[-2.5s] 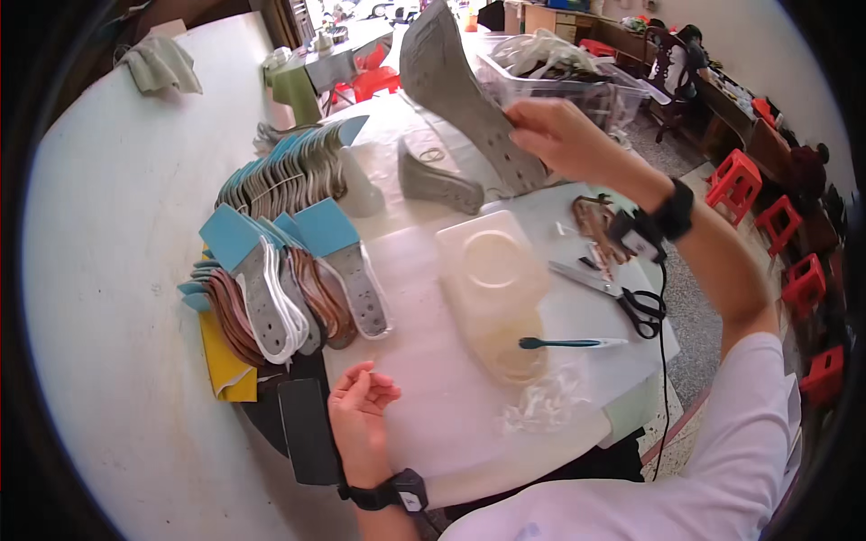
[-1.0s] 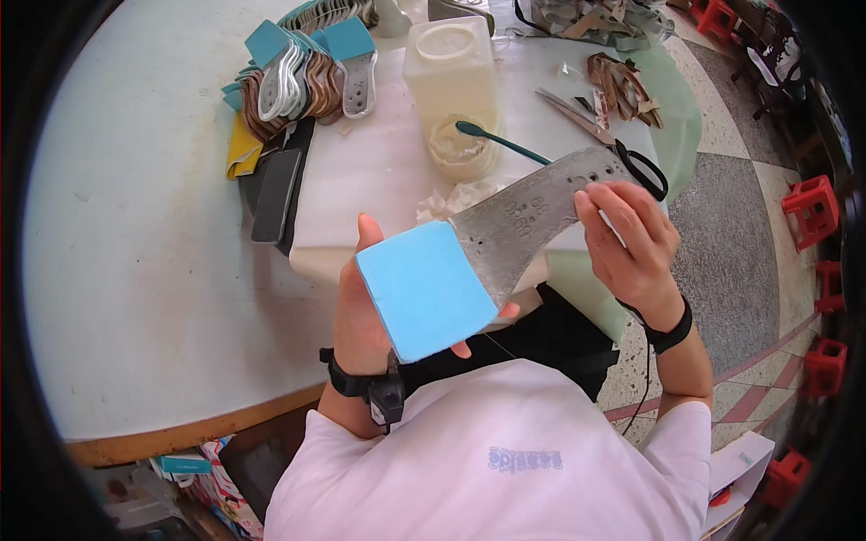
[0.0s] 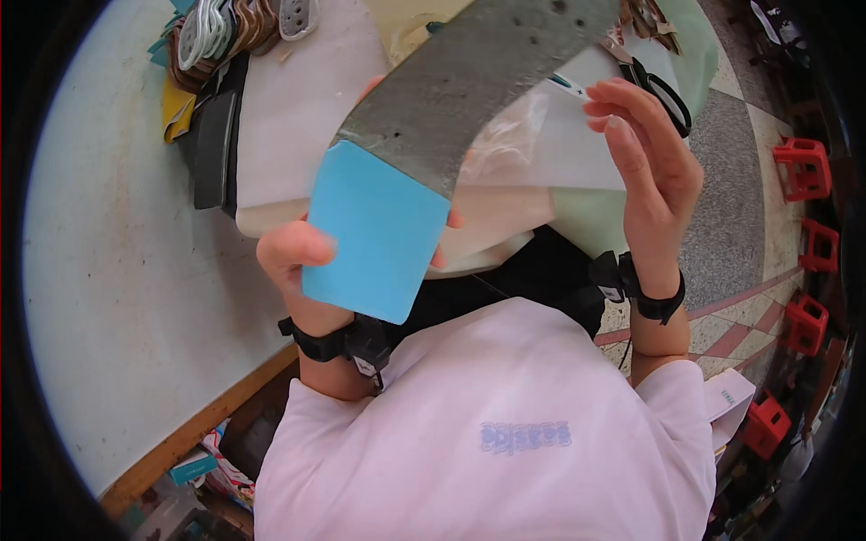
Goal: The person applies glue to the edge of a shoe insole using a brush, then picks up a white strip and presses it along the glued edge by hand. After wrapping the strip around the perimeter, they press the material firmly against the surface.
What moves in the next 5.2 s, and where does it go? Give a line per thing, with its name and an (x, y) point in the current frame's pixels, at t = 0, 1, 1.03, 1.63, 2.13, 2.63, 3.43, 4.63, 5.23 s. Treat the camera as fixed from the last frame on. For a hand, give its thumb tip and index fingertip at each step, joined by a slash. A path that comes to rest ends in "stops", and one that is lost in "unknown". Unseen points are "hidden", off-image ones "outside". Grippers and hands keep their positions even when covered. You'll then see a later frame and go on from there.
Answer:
grey insole with blue toe pad: (419, 122) (206, 82) (202, 82) hidden hidden hidden (295, 80) (318, 66) (326, 46)
teal toothbrush: (558, 81) (491, 65) (486, 70) hidden hidden (458, 63) (492, 50) (512, 62) (517, 76)
left hand: (316, 238)/(402, 140) (234, 142)/(327, 57) (264, 105)/(357, 36) outside/(656, 8) (666, 43)/(709, 71) (406, 35)/(503, 11) (258, 202)/(263, 107) (313, 164)/(297, 89) (344, 155)/(299, 71)
right hand: (609, 127)/(607, 85) (546, 106)/(558, 80) (538, 107)/(549, 80) (514, 106)/(526, 86) (512, 98)/(523, 95) (515, 102)/(523, 88) (597, 118)/(568, 62) (590, 110)/(581, 81) (581, 119)/(577, 101)

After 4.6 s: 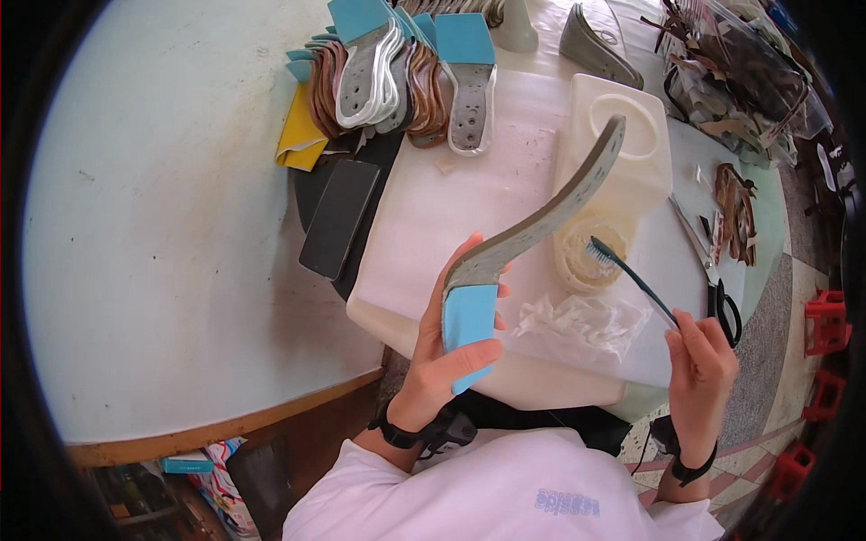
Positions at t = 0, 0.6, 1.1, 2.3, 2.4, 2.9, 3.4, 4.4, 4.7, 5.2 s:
grey insole with blue toe pad: (507, 243) (526, 235) (573, 234) (610, 260) (606, 258) (604, 255) (601, 261) (573, 270) (573, 270) (565, 270)
teal toothbrush: (639, 283) (633, 285) (662, 286) (678, 302) (688, 294) (689, 295) (694, 289) (656, 320) (698, 299) (701, 303)
left hand: (494, 349)/(470, 240) (519, 351)/(486, 235) (568, 346)/(525, 230) (598, 350)/(559, 242) (594, 352)/(556, 246) (586, 355)/(535, 240) (576, 353)/(534, 247) (530, 362)/(486, 239) (525, 363)/(485, 240) (515, 359)/(483, 240)
right hand: (674, 336)/(678, 314) (664, 333)/(666, 317) (685, 344)/(676, 328) (701, 353)/(713, 332) (705, 348)/(716, 329) (701, 349)/(711, 334) (707, 342)/(718, 323) (698, 349)/(712, 332) (706, 348)/(721, 331) (711, 348)/(726, 332)

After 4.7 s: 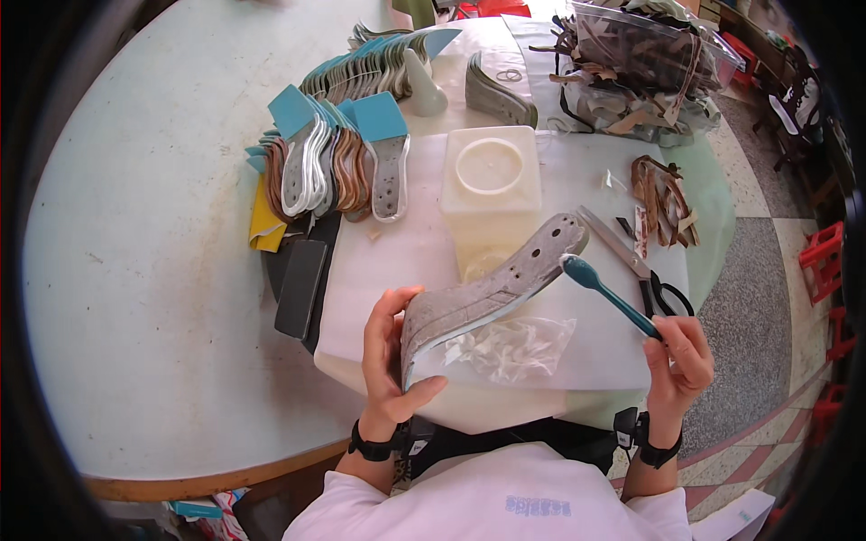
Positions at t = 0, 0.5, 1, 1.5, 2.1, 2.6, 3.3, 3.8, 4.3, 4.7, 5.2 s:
grey insole with blue toe pad: (471, 300) (468, 302) (458, 308) (454, 316) (454, 323) (447, 331) (444, 337) (446, 348) (457, 352) (459, 321) (463, 309)
teal toothbrush: (618, 300) (626, 303) (605, 314) (576, 341) (609, 315) (618, 309) (602, 312) (612, 308) (624, 316) (644, 277) (511, 378)
left hand: (445, 384)/(389, 289) (439, 382)/(391, 289) (432, 385)/(387, 295) (425, 391)/(384, 304) (422, 393)/(385, 305) (411, 394)/(381, 311) (405, 401)/(378, 316) (405, 408)/(380, 323) (409, 412)/(384, 325) (428, 390)/(397, 302) (449, 378)/(408, 297)
right hand: (640, 345)/(651, 324) (649, 343)/(660, 324) (630, 349)/(639, 328) (611, 363)/(618, 343) (635, 345)/(642, 327) (642, 343)/(649, 323) (628, 342)/(627, 325) (643, 342)/(639, 327) (645, 349)/(639, 333) (656, 337)/(655, 322) (550, 397)/(553, 374)

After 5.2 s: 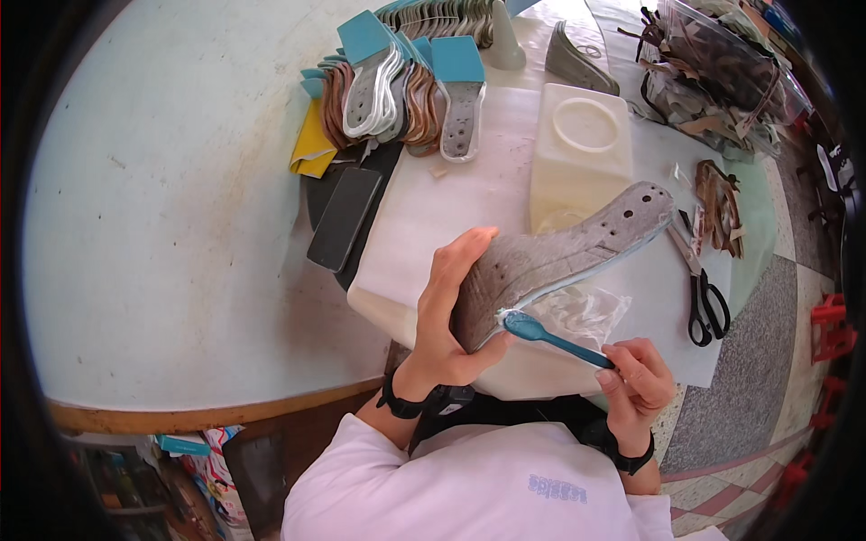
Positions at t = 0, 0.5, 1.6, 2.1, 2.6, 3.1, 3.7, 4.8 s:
grey insole with blue toe pad: (539, 261) (545, 261) (544, 269) (532, 286) (523, 285) (537, 235) (533, 207) (483, 178)
teal toothbrush: (566, 345) (621, 326) (638, 324) (679, 305) (669, 293) (661, 271) (581, 307) (611, 268)
left hand: (507, 334)/(485, 238) (509, 336)/(484, 241) (499, 350)/(467, 243) (480, 355)/(465, 249) (457, 346)/(469, 260) (483, 317)/(518, 258) (532, 299)/(543, 270) (459, 252)/(465, 242)
right hand: (600, 371)/(609, 347) (638, 364)/(650, 344) (660, 360)/(673, 341) (684, 352)/(695, 335) (677, 341)/(682, 325) (665, 332)/(668, 315) (611, 353)/(612, 336) (646, 328)/(649, 304)

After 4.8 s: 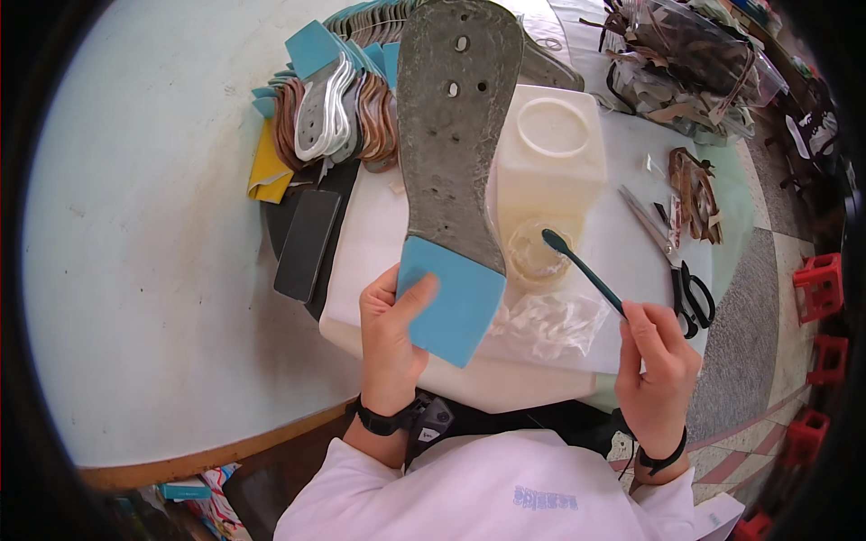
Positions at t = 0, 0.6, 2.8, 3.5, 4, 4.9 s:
grey insole with blue toe pad: (448, 196) (465, 240) (541, 311) (548, 328) (552, 323) (537, 328)
teal toothbrush: (591, 276) (583, 271) (613, 333) (615, 355) (618, 336) (610, 334)
left hand: (430, 279)/(435, 266) (454, 308)/(474, 296) (486, 363)/(512, 365) (492, 377)/(517, 374) (493, 382)/(516, 379) (480, 388)/(501, 385)
right hand: (633, 333)/(634, 310) (627, 331)/(623, 306) (646, 353)/(652, 329) (650, 363)/(657, 338) (656, 347)/(662, 324) (645, 346)/(651, 323)

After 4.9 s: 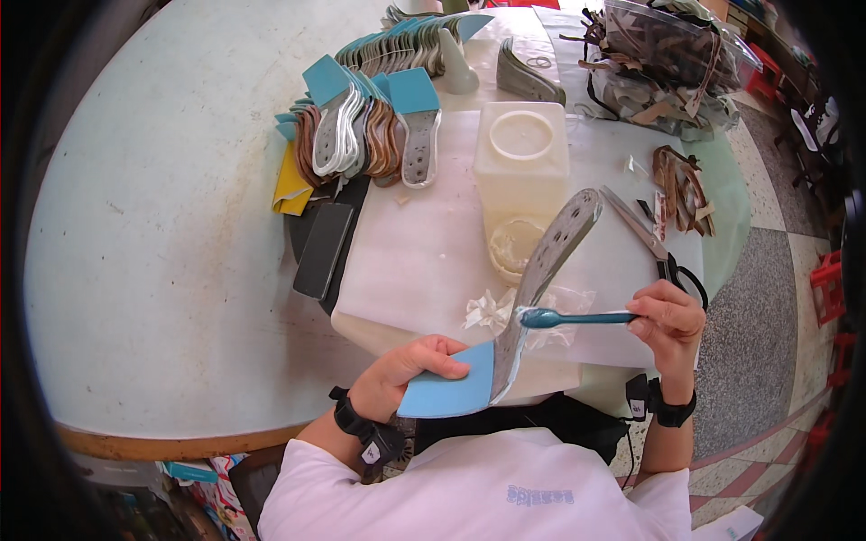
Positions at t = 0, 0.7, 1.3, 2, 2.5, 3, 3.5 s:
grey insole with blue toe pad: (517, 314) (505, 326) (499, 328) (495, 330) (492, 330) (493, 327) (486, 328)
teal toothbrush: (587, 319) (619, 308) (598, 313) (632, 288) (631, 282) (565, 330) (611, 297)
left hand: (462, 366)/(486, 368) (447, 369)/(469, 369) (439, 371)/(460, 370) stops
right hand: (625, 331)/(628, 307) (656, 319)/(664, 297) (651, 320)/(656, 298) (662, 313)/(668, 294) (651, 316)/(658, 298) (608, 343)/(613, 325) (638, 324)/(639, 307)

